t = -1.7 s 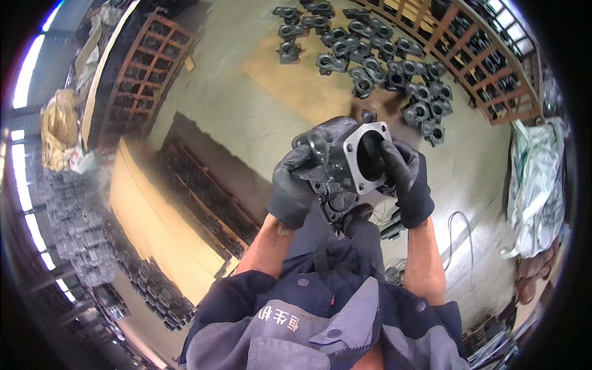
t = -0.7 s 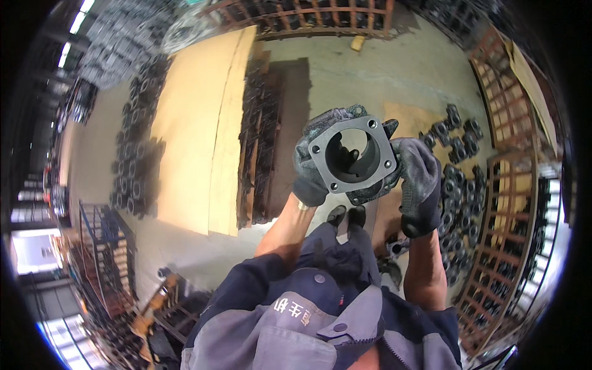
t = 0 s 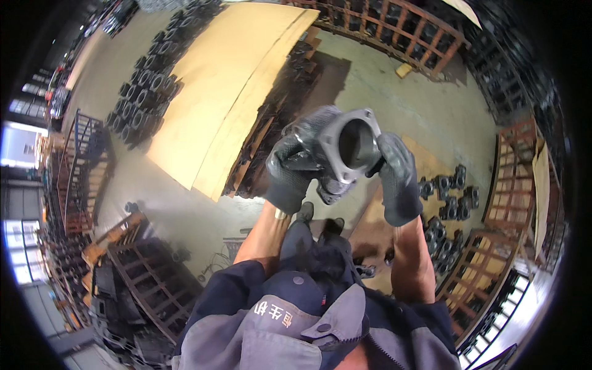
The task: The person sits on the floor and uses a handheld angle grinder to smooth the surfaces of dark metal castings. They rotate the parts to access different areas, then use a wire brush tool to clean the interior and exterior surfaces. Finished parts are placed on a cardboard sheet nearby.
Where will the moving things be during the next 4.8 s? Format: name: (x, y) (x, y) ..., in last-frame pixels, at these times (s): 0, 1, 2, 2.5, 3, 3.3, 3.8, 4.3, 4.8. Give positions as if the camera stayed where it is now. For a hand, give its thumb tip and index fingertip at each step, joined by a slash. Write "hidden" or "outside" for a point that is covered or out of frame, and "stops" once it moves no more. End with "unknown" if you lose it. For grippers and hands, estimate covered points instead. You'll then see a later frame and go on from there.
dark metal casting with square flange: (344, 153) (264, 104) (244, 81) (220, 76) (209, 90) (212, 98) (199, 105) (206, 95) (215, 86)
left hand: (312, 144)/(316, 127) (166, 81)/(170, 73) (209, 98)/(196, 99) (211, 89)/(214, 86) (224, 85)/(220, 82) (216, 103)/(215, 103) (184, 130)/(188, 120) (197, 120)/(199, 113) (214, 109)/(217, 105)
right hand: (383, 145)/(373, 140) (251, 105)/(251, 107) (246, 69)/(244, 74) (224, 48)/(221, 47) (203, 59)/(204, 60) (206, 72)/(204, 75) (204, 88)/(199, 86) (203, 79)/(211, 87) (206, 75)/(216, 77)

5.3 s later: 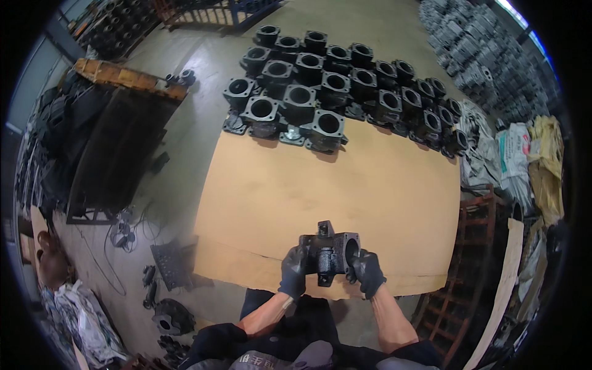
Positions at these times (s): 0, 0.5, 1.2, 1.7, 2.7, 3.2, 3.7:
dark metal casting with square flange: (328, 253) (346, 229) (378, 173) (378, 162) (373, 142) (359, 134) (354, 130)
left hand: (304, 248)/(309, 249) (284, 226)/(266, 205) (281, 226)/(262, 200) stops
right hand: (349, 258)/(347, 262) (358, 228)/(359, 226) (391, 173)/(393, 177) (386, 159)/(387, 167) (382, 139)/(386, 148) (369, 131)/(372, 139) (359, 124)/(363, 133)

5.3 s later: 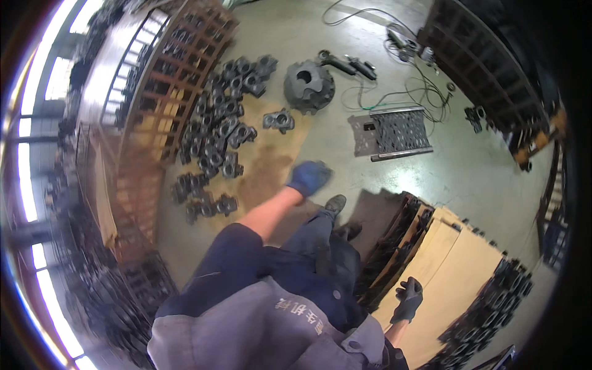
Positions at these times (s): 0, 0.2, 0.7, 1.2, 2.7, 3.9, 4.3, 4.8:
dark metal casting with square flange: (278, 120) (278, 120) (278, 120) (278, 120) (286, 114) (307, 87) (298, 80) (301, 77)
angle grinder: (337, 63) (337, 63) (337, 63) (337, 63) (337, 63) (331, 64) (336, 73) (321, 23)
left hand: (328, 175)/(322, 177) (266, 181)/(264, 180) (267, 210)/(263, 212) (248, 143)/(242, 139) (275, 103)/(273, 108) (298, 68)/(295, 71) (297, 62)/(293, 62) (345, 44)/(333, 41)
right hand: (411, 278)/(408, 279) (420, 244)/(419, 246) (428, 135)/(431, 140) (372, 103)/(381, 105) (363, 119)/(364, 120) (337, 72)/(341, 67) (342, 76)/(343, 78) (326, 21)/(320, 24)

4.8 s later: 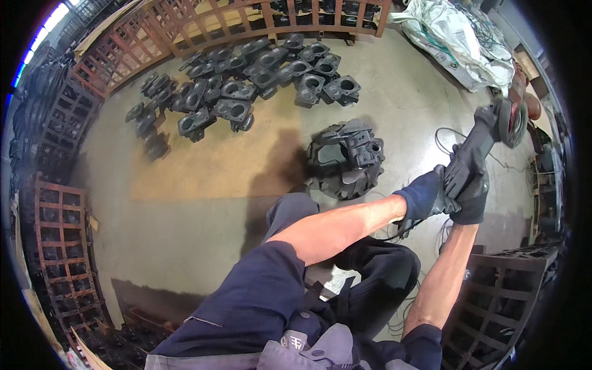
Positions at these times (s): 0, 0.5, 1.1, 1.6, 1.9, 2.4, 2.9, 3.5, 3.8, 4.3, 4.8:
angle grinder: (474, 151) (436, 158) (433, 160) (420, 163) (406, 164) (400, 162) (397, 159) stops
left hand: (454, 208)/(447, 182) (430, 215)/(422, 200) (436, 221)/(435, 207) (428, 225)/(429, 217) (427, 221)/(427, 216) (422, 216)/(422, 214) (420, 211)/(421, 210) stops
right hand: (480, 157)/(465, 147) (447, 160)/(433, 160) (433, 157)/(438, 166) (414, 182)/(417, 179) (404, 182)/(410, 178) (399, 181)/(407, 175) (396, 178)/(405, 173) stops

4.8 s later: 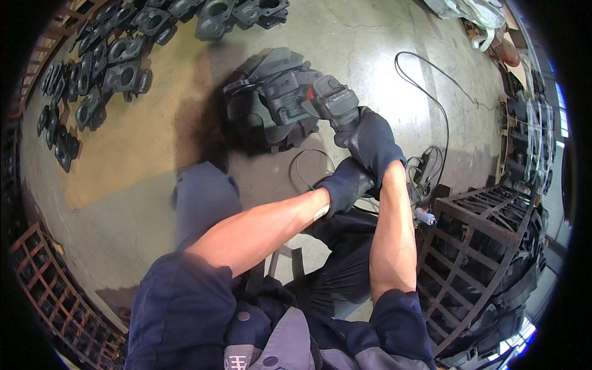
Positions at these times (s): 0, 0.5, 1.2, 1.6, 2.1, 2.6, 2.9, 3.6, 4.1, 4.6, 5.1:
angle grinder: (342, 109) (342, 108) (339, 110) (338, 116) (342, 112) (347, 117) (348, 118) (348, 114) (358, 119) (356, 119) (354, 117)
left hand: (375, 181)/(374, 176) (375, 176)/(374, 173) (374, 180)/(374, 174) (377, 184)/(375, 179) (375, 181)/(374, 175) (379, 186)/(379, 178) (380, 187)/(380, 181) (380, 181)/(378, 178) (386, 189)/(384, 183) (384, 187)/(383, 182) (381, 185)/(382, 178)
right hand: (342, 137)/(354, 124) (342, 135)/(355, 123) (340, 137)/(352, 124) (341, 143)/(353, 130) (342, 139)/(354, 125) (346, 143)/(359, 129) (347, 145)/(360, 130) (347, 139)/(357, 130) (355, 144)/(364, 136) (355, 144)/(366, 133) (353, 141)/(364, 129)

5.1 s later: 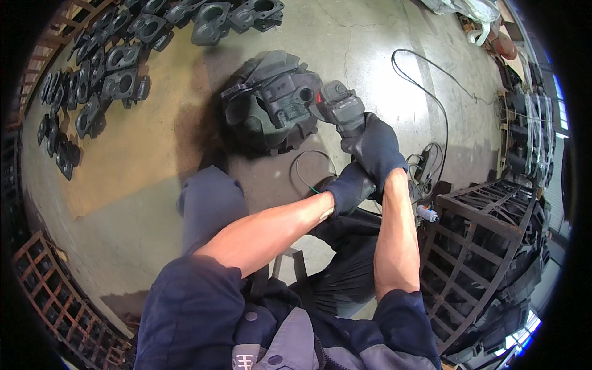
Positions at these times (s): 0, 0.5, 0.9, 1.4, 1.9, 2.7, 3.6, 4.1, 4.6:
dark metal casting with square flange: (287, 96) (287, 96) (287, 96) (287, 96) (287, 96) (287, 96) (263, 99) (276, 99) (286, 105)
angle grinder: (349, 116) (376, 121) (401, 133) (362, 123) (339, 101) stops
left hand: (379, 183)/(379, 176) (390, 190)/(391, 173) (398, 191)/(387, 172) (359, 154)/(345, 145) (336, 128)/(327, 124) (356, 143)/(359, 138) (251, 84)/(269, 65) (273, 86)/(277, 74) (283, 78)/(282, 70)
right hand: (348, 140)/(360, 128) (368, 139)/(374, 130) (398, 136)/(394, 123) (364, 125)/(358, 119) (359, 153)/(373, 150) (352, 145)/(360, 144) (363, 156)/(370, 154) (369, 160)/(374, 158) (358, 106)/(366, 95)

